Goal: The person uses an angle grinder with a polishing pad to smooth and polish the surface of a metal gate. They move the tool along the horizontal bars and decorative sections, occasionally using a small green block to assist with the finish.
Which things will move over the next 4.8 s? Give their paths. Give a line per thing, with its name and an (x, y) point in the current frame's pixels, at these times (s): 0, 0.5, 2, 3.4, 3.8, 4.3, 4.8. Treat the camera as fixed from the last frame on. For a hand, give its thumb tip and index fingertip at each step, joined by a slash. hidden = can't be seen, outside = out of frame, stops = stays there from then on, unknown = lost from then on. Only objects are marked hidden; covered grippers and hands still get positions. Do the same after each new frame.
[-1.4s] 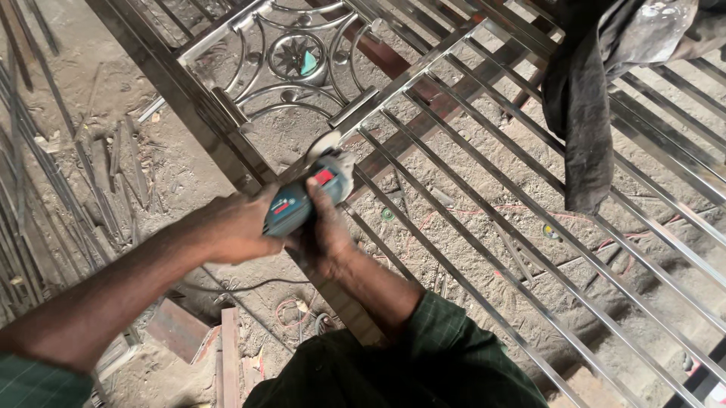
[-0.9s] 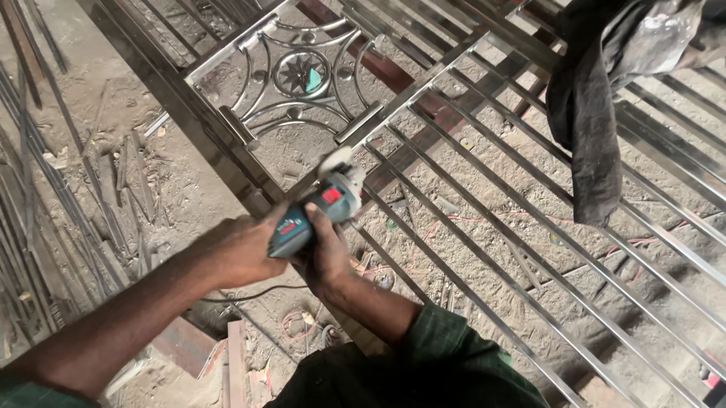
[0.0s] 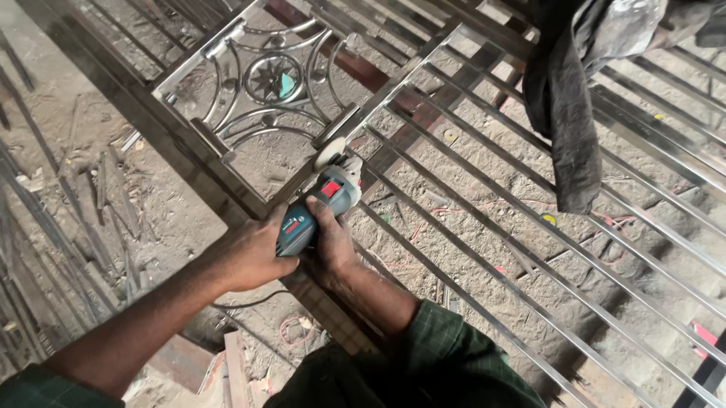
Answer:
blue angle grinder with polishing pad: (321, 199) (332, 179) (366, 147) (378, 131) (406, 104) (412, 103) (435, 83)
left hand: (294, 264)/(279, 199) (306, 245)/(286, 184) (341, 211)/(324, 154) (347, 193)/(329, 137) (383, 164)/(364, 120) (381, 164)/(363, 112) (409, 145)/(386, 97)
right hand: (315, 201)/(312, 202) (326, 183)/(326, 185) (348, 158)/(345, 160) (364, 138)/(363, 139) (392, 112)/(387, 117) (393, 111)/(384, 114) (418, 92)/(410, 94)

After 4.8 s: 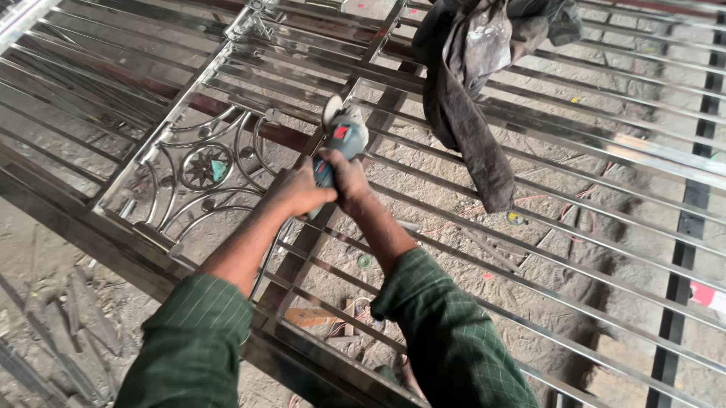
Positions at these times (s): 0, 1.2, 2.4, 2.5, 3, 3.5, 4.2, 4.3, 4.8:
blue angle grinder with polishing pad: (339, 142) (371, 111) (347, 130) (350, 137) (398, 251) outside outside outside (301, 258)
left hand: (331, 197)/(305, 162) (368, 159)/(340, 120) (349, 182)/(331, 159) (347, 193)/(322, 161) (403, 330)/(375, 283) outside outside outside (291, 340)/(268, 273)
right hand: (325, 152)/(323, 155) (361, 116)/(353, 122) (333, 161)/(329, 141) (341, 150)/(334, 152) (391, 258)/(390, 243) outside outside outside/(534, 385) (294, 259)/(289, 254)

